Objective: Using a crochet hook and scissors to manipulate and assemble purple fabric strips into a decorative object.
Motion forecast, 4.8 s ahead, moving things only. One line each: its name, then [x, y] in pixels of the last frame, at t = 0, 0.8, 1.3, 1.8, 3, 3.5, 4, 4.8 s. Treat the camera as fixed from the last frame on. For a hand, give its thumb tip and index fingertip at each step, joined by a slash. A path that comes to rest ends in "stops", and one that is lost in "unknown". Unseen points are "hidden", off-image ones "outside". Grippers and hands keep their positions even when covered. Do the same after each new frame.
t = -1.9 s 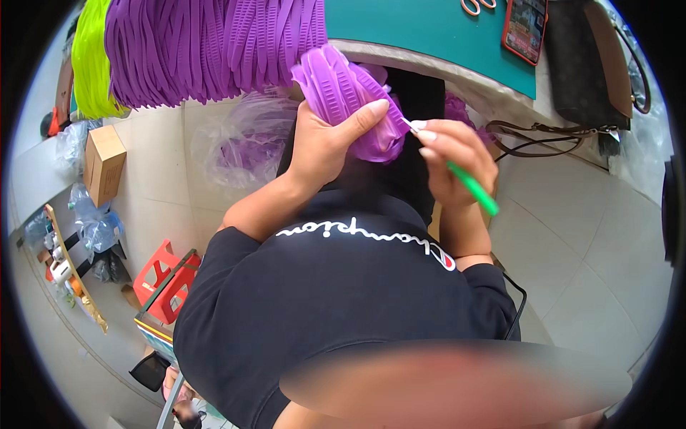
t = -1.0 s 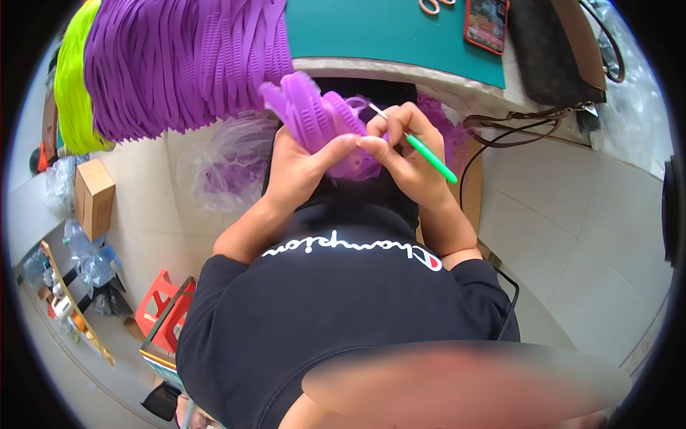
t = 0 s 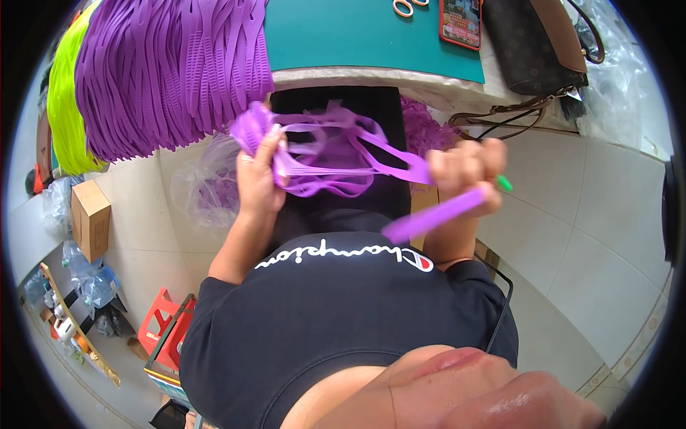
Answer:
green-handled hook tool: [502, 182] hidden hidden [598, 194] hidden [617, 246] [561, 214] [419, 161]
bundle of purple rubber straps: [289, 148] [188, 189] [155, 219] [233, 173] [320, 125] [380, 146] [345, 142] [324, 133]
single slotted purple rubber strap: [391, 163] [515, 164] [524, 146] [496, 163] [514, 147] [510, 180] [368, 81] [360, 73]
left hand: [276, 130]/[272, 113] [107, 207]/[107, 204] [99, 245]/[100, 249] [233, 181]/[228, 168] [340, 98]/[345, 103] [397, 162]/[405, 135] [368, 156]/[370, 148] [351, 131]/[353, 126]
right hand: [480, 194]/[492, 180] [592, 168]/[594, 167] [602, 142]/[604, 141] [614, 151]/[613, 153] [637, 216]/[633, 221] [653, 208]/[651, 210] outside [389, 145]/[389, 140]

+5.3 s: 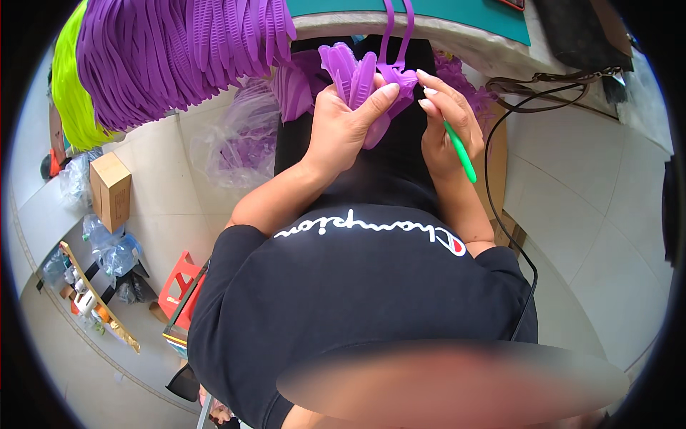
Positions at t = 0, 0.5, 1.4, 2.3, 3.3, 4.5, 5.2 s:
green-handled hook tool: [456, 145] [461, 147] [448, 142] [489, 119] [471, 95] [448, 123] [476, 99]
bundle of purple rubber straps: [360, 86] [367, 89] [353, 83] [371, 84] [357, 76] [370, 86] [374, 78]
left hand: [392, 88]/[389, 86] [389, 80]/[395, 79] [395, 86]/[396, 76] [408, 97]/[402, 86] [384, 76]/[389, 69] [403, 82]/[401, 75] [407, 88]/[402, 83]
right hand: [416, 97]/[430, 92] [422, 112]/[426, 102] [415, 97]/[422, 89] [454, 81]/[456, 71] [458, 88]/[434, 86] [424, 90]/[425, 85] [440, 84]/[433, 79]

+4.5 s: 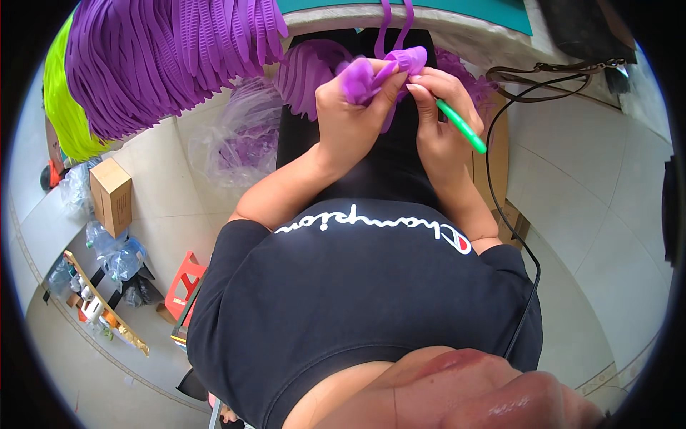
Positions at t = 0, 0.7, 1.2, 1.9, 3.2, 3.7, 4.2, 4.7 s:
green-handled hook tool: [452, 118] [480, 92] [464, 111] [438, 114] hidden [463, 152] [453, 146] [453, 149]
left hand: [404, 76]/[401, 68] [408, 82]/[402, 77] [382, 59]/[379, 63] [380, 64]/[371, 65] [371, 68]/[373, 75] [373, 65]/[376, 66] [375, 63]/[376, 64] [378, 65]/[381, 67]
right hand: [426, 84]/[427, 78] [442, 77]/[434, 72] [431, 92]/[421, 83] [405, 86]/[407, 83] outside [437, 159]/[415, 147] [428, 161]/[411, 149] [426, 162]/[412, 146]

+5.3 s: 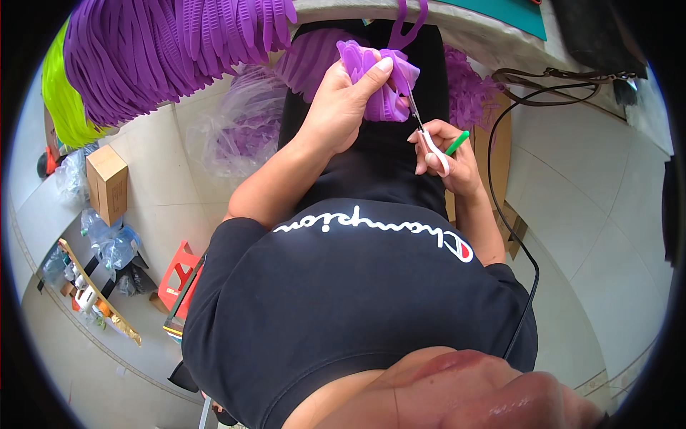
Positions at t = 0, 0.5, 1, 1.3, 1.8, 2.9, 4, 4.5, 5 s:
bundle of purple rubber straps: [378, 80] [382, 85] [382, 89] [382, 93] [383, 100] [381, 111] [382, 118] [381, 121] [377, 116]
left hand: [389, 58]/[396, 68] [392, 62]/[404, 73] [398, 70]/[408, 78] [400, 76]/[401, 79] [405, 91]/[402, 94] [404, 89]/[408, 73] [412, 109]/[411, 71] [409, 110]/[411, 72] [402, 99]/[403, 65]

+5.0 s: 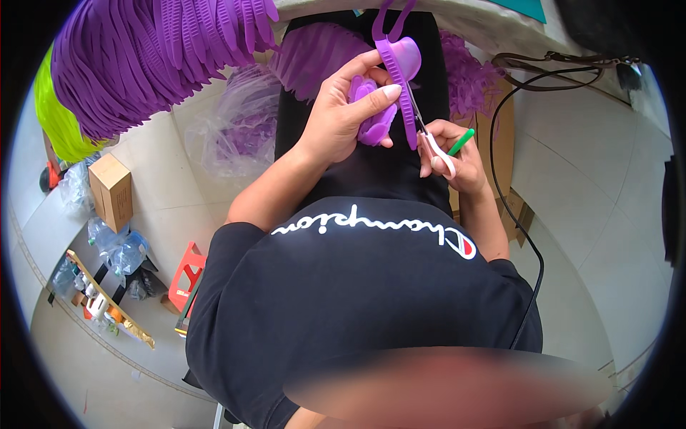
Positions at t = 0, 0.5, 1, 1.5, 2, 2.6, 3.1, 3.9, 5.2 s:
single slotted purple rubber strap: [394, 15] [395, 16] [394, 18] [395, 20] [394, 24] [395, 25] [390, 25] stops
left hand: [397, 91]/[397, 56] [398, 96]/[400, 61] [396, 95]/[400, 62] [398, 98]/[404, 65] [397, 103]/[407, 69] [400, 110]/[411, 76] [401, 105]/[413, 73] [396, 95]/[408, 77] [389, 90]/[402, 68]
right hand: [435, 163]/[418, 139] [431, 163]/[416, 140] [432, 167]/[417, 140] [435, 167]/[418, 141] [433, 163]/[417, 139] [434, 157]/[415, 131] [432, 158]/[417, 132] [418, 163]/[416, 135] [437, 165]/[416, 140]

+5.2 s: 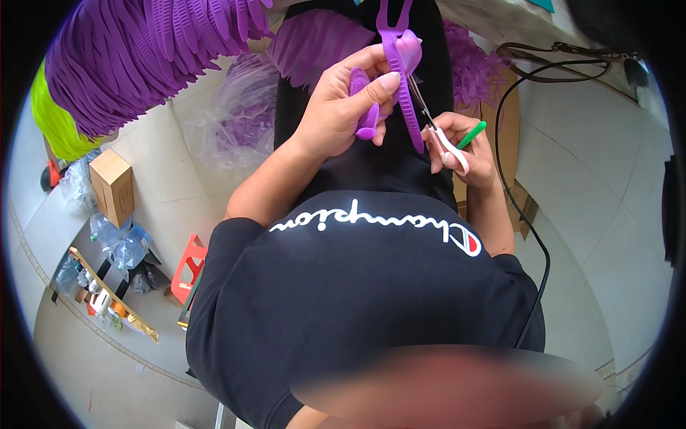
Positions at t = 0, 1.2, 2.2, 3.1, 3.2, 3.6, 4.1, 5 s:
green-handled hook tool: [469, 136] [463, 136] [507, 93] hidden hidden hidden hidden [465, 44]
pink-handled scissors: [435, 129] [425, 123] [489, 57] hidden hidden hidden hidden hidden
bundle of purple rubber straps: [364, 105] [366, 107] [368, 110] [386, 132] [375, 134] [278, 104] [356, 93] [379, 45]
single slotted purple rubber strap: [394, 13] [397, 15] [392, 8] outside outside hidden hidden hidden
left hand: [395, 78]/[409, 55] [404, 87]/[415, 65] [413, 106]/[410, 40] [421, 127]/[428, 131] [410, 121]/[418, 127] [216, 77]/[232, 54] [344, 54]/[367, 57] [391, 67]/[387, 40]
right hand: [446, 159]/[424, 132] [430, 156]/[420, 125] [462, 74]/[472, 49] unknown

